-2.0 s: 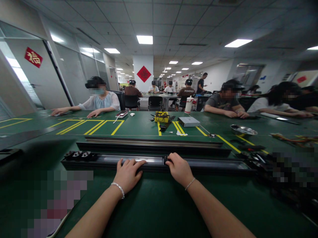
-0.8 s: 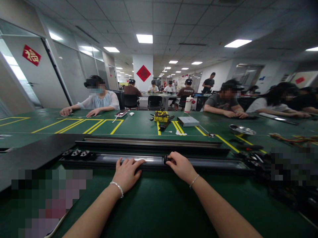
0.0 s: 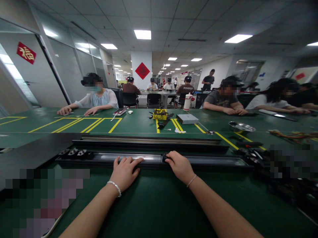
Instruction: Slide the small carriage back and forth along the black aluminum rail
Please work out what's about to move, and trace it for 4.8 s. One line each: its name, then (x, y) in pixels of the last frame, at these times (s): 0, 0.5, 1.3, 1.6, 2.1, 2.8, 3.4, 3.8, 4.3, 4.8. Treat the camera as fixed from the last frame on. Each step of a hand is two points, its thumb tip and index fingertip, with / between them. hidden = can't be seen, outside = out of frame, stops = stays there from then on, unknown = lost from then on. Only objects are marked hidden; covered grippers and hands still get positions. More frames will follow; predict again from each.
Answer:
left hand: (138, 169)/(143, 159) (138, 169)/(143, 160) (140, 169)/(143, 160) (153, 169)/(153, 161) (160, 166)/(160, 164) (161, 166)/(161, 164) stops
right hand: (167, 159)/(167, 159) (168, 159)/(168, 160) (168, 160)/(167, 158) (166, 160)/(166, 149) (165, 160)/(164, 153) (166, 160)/(166, 154) stops

